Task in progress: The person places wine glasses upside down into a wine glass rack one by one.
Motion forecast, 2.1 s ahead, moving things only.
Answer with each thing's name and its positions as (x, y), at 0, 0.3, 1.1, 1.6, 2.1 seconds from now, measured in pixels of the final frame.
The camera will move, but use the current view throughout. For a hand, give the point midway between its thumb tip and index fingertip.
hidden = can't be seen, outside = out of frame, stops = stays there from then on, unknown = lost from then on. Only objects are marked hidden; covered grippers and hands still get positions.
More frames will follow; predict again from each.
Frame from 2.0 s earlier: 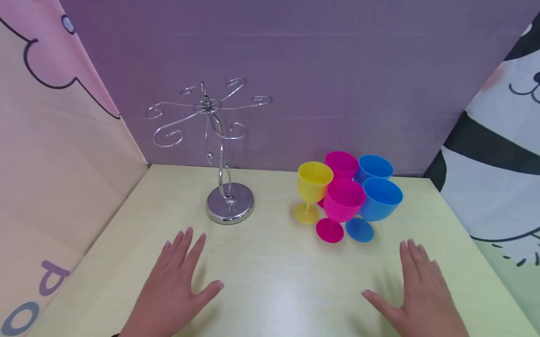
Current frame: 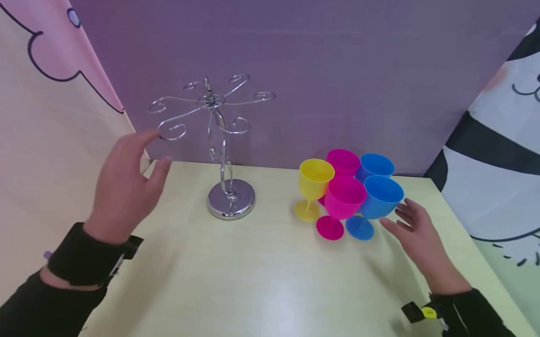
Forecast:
blue plastic wine glass: (376, 204) (376, 204) (375, 204) (398, 208) (405, 217)
right hand: (397, 207) (391, 201) (385, 198) (412, 201) (418, 209)

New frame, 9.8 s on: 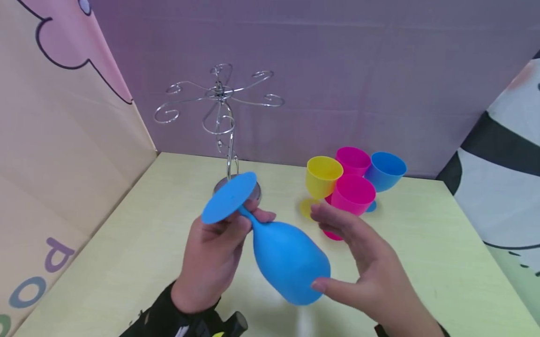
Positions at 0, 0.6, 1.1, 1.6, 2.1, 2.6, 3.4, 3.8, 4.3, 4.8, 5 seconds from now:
blue plastic wine glass: (273, 245) (267, 239) (269, 239) (267, 239) (267, 240) (266, 239) (293, 217) (315, 206) (304, 210) stops
left hand: (252, 203) (259, 213) (265, 215) (261, 212) (262, 211) (260, 211) (264, 213) (278, 216) (291, 223) stops
right hand: (314, 238) (294, 247) (288, 250) (284, 252) (283, 252) (282, 253) (304, 236) (321, 226) (313, 228) stops

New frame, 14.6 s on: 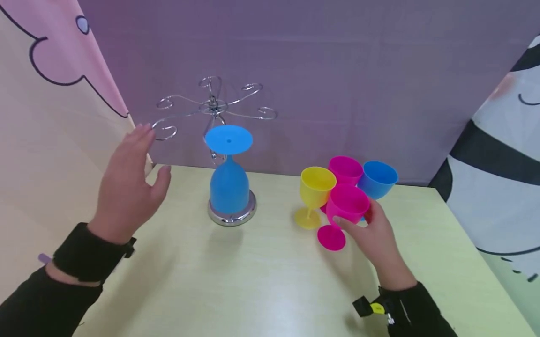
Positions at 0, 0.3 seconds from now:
left hand: (161, 149) (152, 141)

